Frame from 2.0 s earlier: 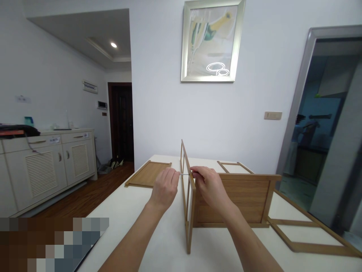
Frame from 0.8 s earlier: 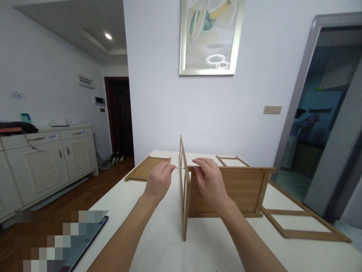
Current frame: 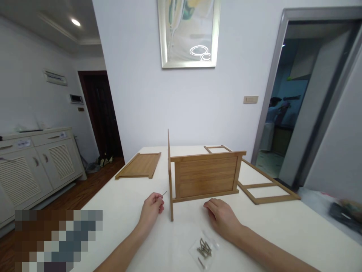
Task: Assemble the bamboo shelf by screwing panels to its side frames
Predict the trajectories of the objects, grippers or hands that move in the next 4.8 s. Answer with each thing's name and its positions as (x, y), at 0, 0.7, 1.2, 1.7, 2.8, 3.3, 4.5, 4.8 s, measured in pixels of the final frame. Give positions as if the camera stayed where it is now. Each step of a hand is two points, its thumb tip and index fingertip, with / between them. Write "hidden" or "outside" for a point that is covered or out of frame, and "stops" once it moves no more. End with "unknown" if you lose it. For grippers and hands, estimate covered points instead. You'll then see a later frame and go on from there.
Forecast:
bamboo panel with attached side frame: (203, 177) (203, 177) (203, 177) (203, 177) (201, 178) (197, 177) (192, 176) (193, 176)
small metal hex key: (163, 194) (162, 222) (186, 250) (193, 237) (217, 256) (217, 256) hidden hidden
left hand: (163, 196)/(163, 199) (155, 217)/(160, 220) (174, 243)/(179, 250) (182, 239)/(184, 244) (176, 209)/(172, 211) (162, 192)/(163, 193) (159, 184)/(160, 182) (158, 187)/(160, 182)
right hand: (212, 209)/(205, 209) (217, 206)/(210, 207) (215, 208)/(208, 207) (218, 241)/(217, 241) (238, 187)/(238, 180) (237, 197)/(231, 193) (226, 202)/(224, 199) (225, 200)/(224, 199)

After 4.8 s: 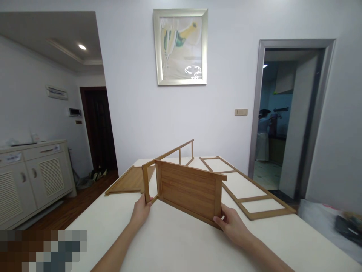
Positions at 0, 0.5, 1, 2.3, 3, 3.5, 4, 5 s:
left hand: (149, 202)/(151, 197) (149, 202)/(151, 196) (148, 201)/(147, 202) (140, 196)/(142, 188) (142, 189)/(143, 191) (142, 185)/(144, 186) (131, 196)/(132, 192) (219, 209)/(197, 190)
right hand: (216, 215)/(215, 213) (216, 215)/(215, 213) (215, 223)/(214, 221) (210, 214)/(213, 218) (158, 224)/(152, 217) (154, 222)/(150, 216) (168, 222)/(164, 228) (246, 216)/(244, 215)

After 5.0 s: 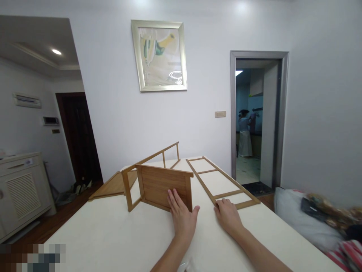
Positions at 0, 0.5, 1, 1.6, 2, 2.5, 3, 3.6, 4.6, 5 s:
bamboo panel with attached side frame: (162, 189) (160, 189) (162, 186) (157, 187) (154, 184) stops
bamboo ladder-like side frame: (216, 180) (217, 183) (223, 196) (223, 201) (220, 199) (217, 194) (201, 186) (188, 185) stops
left hand: (194, 204)/(173, 189) (185, 208)/(172, 191) (181, 211)/(170, 190) (170, 210)/(159, 193) (163, 205)/(161, 201) (187, 220)/(190, 229) (189, 222)/(190, 218) (154, 225)/(158, 223) (154, 221)/(155, 219) (147, 215)/(152, 216)
right hand: (217, 206)/(216, 206) (215, 209)/(214, 209) (203, 219)/(202, 220) (220, 215)/(221, 210) (217, 218)/(217, 218) (207, 203)/(205, 199) (191, 190)/(191, 184) (167, 199)/(168, 195) (173, 188)/(174, 182) (144, 195)/(150, 185)

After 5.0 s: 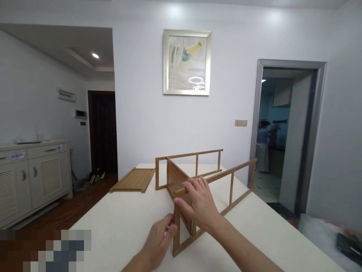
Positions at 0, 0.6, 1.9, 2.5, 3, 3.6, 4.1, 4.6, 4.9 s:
bamboo panel with attached side frame: (175, 180) hidden (181, 201) (183, 198) stops
bamboo ladder-like side frame: (219, 196) (218, 187) (229, 193) (224, 190) (222, 188) (220, 183) stops
right hand: (178, 198)/(182, 188) (184, 207)/(190, 195) (229, 205)/(233, 185) (236, 234)/(232, 202) (237, 234)/(231, 205) (229, 238)/(223, 215) (237, 252)/(234, 249) outside outside

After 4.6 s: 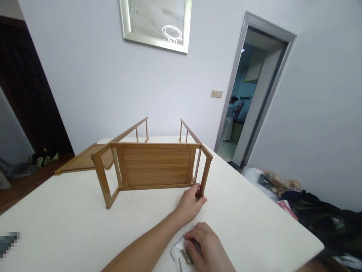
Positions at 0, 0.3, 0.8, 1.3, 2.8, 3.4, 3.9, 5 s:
metal screw: hidden hidden hidden (218, 182) (207, 145) stops
right hand: (191, 240)/(184, 242) (194, 238)/(187, 242) (196, 228)/(190, 232) (219, 181)/(218, 178) (205, 141)/(208, 142) (205, 145)/(207, 145) stops

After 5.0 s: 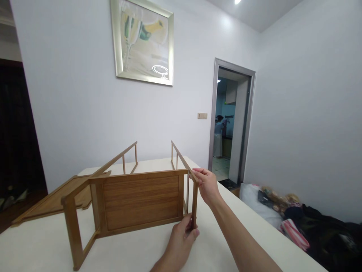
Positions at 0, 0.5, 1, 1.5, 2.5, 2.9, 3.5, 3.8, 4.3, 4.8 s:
right hand: (192, 170)/(194, 169) (192, 169)/(192, 172) (194, 164)/(192, 179) (199, 188)/(198, 197) (193, 193)/(192, 200) (192, 193)/(193, 202) (199, 169)/(195, 168) (194, 169)/(192, 172) (191, 163)/(195, 176) (188, 161)/(191, 170)

